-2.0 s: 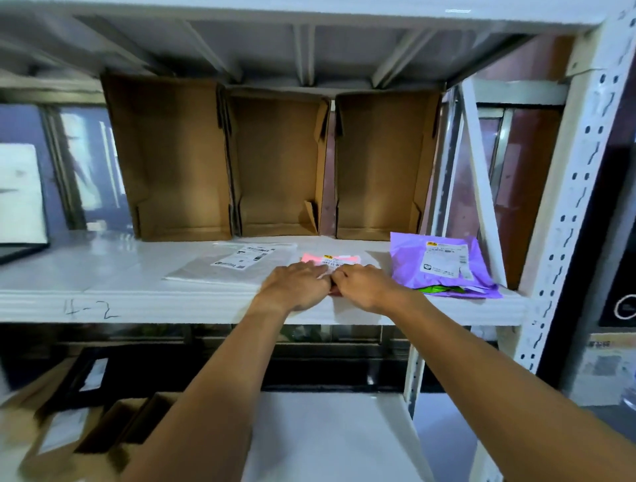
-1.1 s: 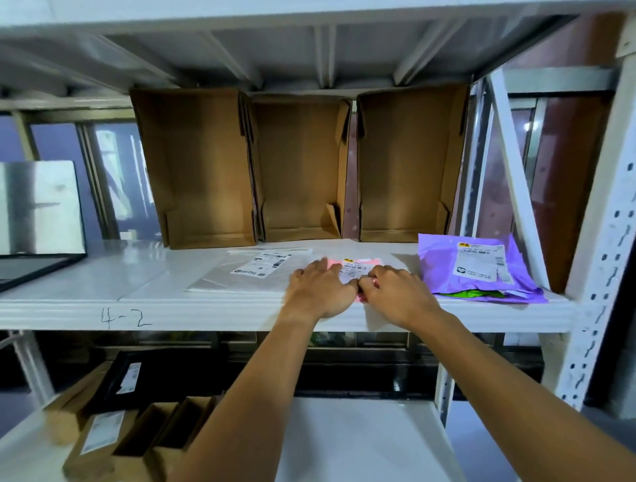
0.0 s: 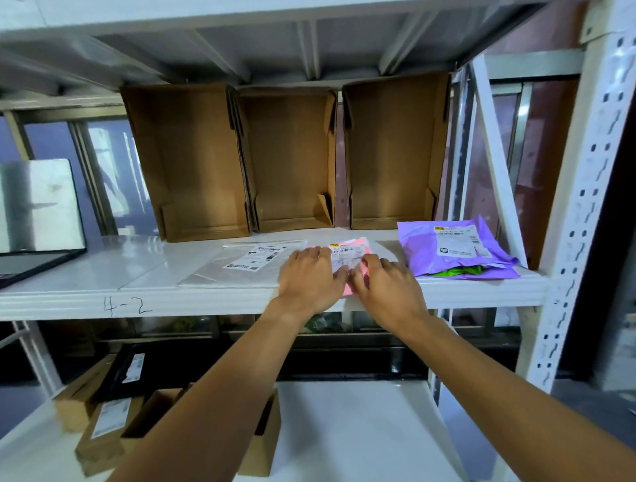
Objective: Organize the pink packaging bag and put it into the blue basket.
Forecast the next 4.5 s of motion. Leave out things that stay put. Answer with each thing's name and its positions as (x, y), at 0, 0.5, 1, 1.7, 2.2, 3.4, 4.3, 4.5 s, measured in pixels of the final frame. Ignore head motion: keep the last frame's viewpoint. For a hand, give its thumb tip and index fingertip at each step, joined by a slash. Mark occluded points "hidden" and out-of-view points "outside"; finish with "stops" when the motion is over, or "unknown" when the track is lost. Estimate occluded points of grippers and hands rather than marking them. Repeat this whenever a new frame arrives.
pink packaging bag: (349, 263) (353, 268) (379, 361) (406, 481) outside outside outside outside
left hand: (344, 264)/(325, 251) (355, 302)/(357, 331) (359, 384)/(362, 386) outside outside outside outside outside
right hand: (355, 267)/(366, 260) (385, 288)/(398, 259) (401, 391)/(402, 377) outside outside outside outside outside

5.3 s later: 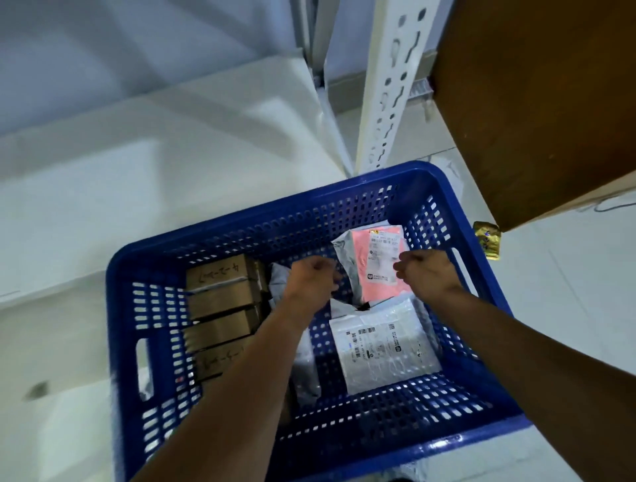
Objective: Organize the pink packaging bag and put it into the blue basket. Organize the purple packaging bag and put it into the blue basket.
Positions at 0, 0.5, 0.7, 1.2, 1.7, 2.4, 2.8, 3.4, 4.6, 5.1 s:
left hand: (330, 262)/(339, 270) (225, 231)/(243, 247) (112, 186)/(153, 216) unknown
right hand: (402, 264)/(394, 265) (312, 185)/(298, 193) (210, 113)/(198, 135) unknown

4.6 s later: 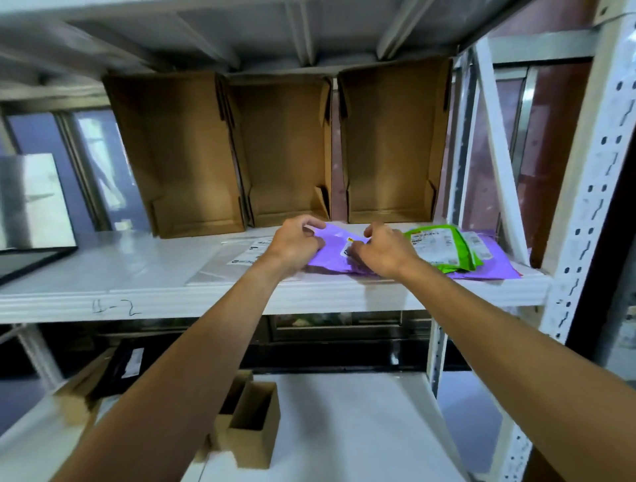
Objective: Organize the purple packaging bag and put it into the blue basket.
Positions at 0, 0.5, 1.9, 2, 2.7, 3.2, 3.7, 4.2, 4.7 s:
purple packaging bag: (340, 249) (335, 259) (339, 260) (339, 261) (340, 260) (335, 267) stops
left hand: (323, 242)/(327, 230) (327, 255)/(331, 251) (325, 248)/(325, 244) (325, 249)/(325, 245) (329, 250)/(332, 245) (326, 248)/(331, 243) (326, 250)/(331, 250) (320, 251)/(329, 250) (311, 244)/(309, 238)
right hand: (352, 244)/(366, 238) (340, 241)/(341, 246) (338, 244)/(344, 242) (338, 245)/(342, 243) (335, 257)/(334, 259) (336, 252)/(332, 257) (334, 256)/(327, 260) (335, 254)/(329, 255) (350, 250)/(369, 232)

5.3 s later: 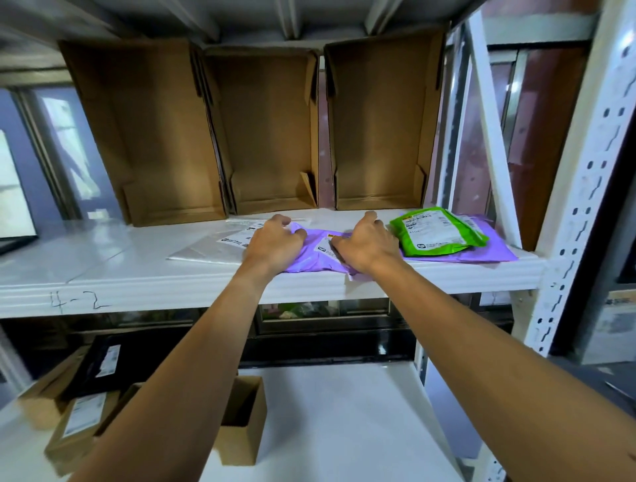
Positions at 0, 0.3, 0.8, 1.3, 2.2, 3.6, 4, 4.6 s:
purple packaging bag: (318, 249) (321, 245) (331, 227) (337, 272) (382, 442) outside outside outside
left hand: (301, 230)/(293, 221) (300, 230)/(291, 211) (319, 217)/(297, 203) (336, 291)/(333, 281) outside/(369, 469) outside outside outside
right hand: (332, 238)/(366, 219) (352, 237)/(369, 217) (372, 202)/(374, 209) (376, 224)/(374, 234) outside outside outside outside

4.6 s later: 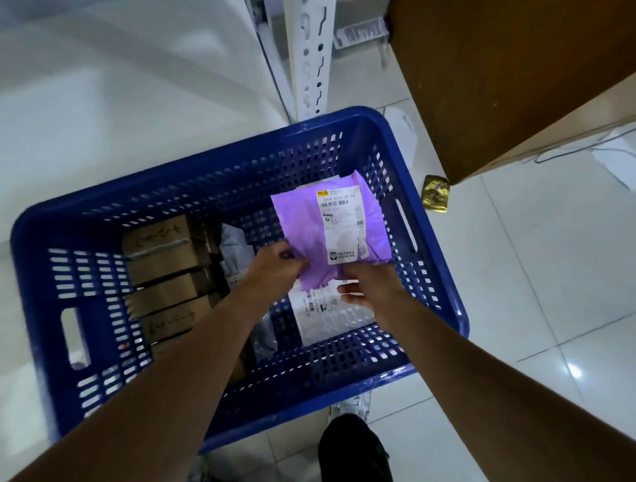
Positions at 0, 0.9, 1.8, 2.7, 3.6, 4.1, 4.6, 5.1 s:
purple packaging bag: (333, 229) (333, 201) (327, 201) (327, 198) (235, 193) stops
left hand: (307, 264)/(305, 264) (318, 232)/(310, 230) (333, 215)/(321, 193) (332, 207)/(321, 180) (251, 176)/(247, 135) unknown
right hand: (343, 272)/(337, 269) (352, 230)/(344, 238) (331, 211)/(340, 196) (331, 207)/(345, 177) (251, 157)/(288, 104) unknown

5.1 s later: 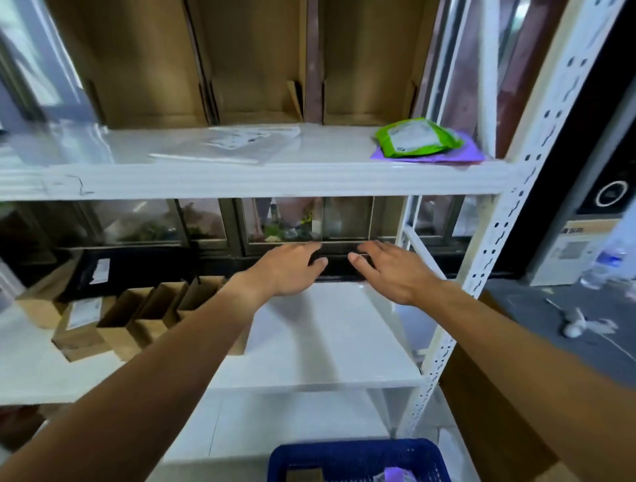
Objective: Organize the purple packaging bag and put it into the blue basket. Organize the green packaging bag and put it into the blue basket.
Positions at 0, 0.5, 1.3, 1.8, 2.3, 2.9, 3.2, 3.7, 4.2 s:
green packaging bag: (415, 137) (415, 137) (414, 134) (378, 138) (317, 142) (313, 147) (312, 157) (314, 161) (316, 163)
left hand: (327, 257)/(320, 243) (354, 163)/(347, 189) (407, 155)/(400, 131) (365, 153)/(364, 130) (306, 155)/(308, 138) (304, 128)/(305, 112) (303, 139)/(309, 140) (323, 139)/(325, 136) (318, 145)/(317, 138)
right hand: (353, 255)/(360, 250) (364, 170)/(390, 197) (430, 131)/(444, 118) (391, 145)/(399, 125) (331, 145)/(337, 129) (315, 116)/(311, 103) (310, 123)/(308, 128) (304, 118)/(306, 126) (305, 122)/(315, 130)

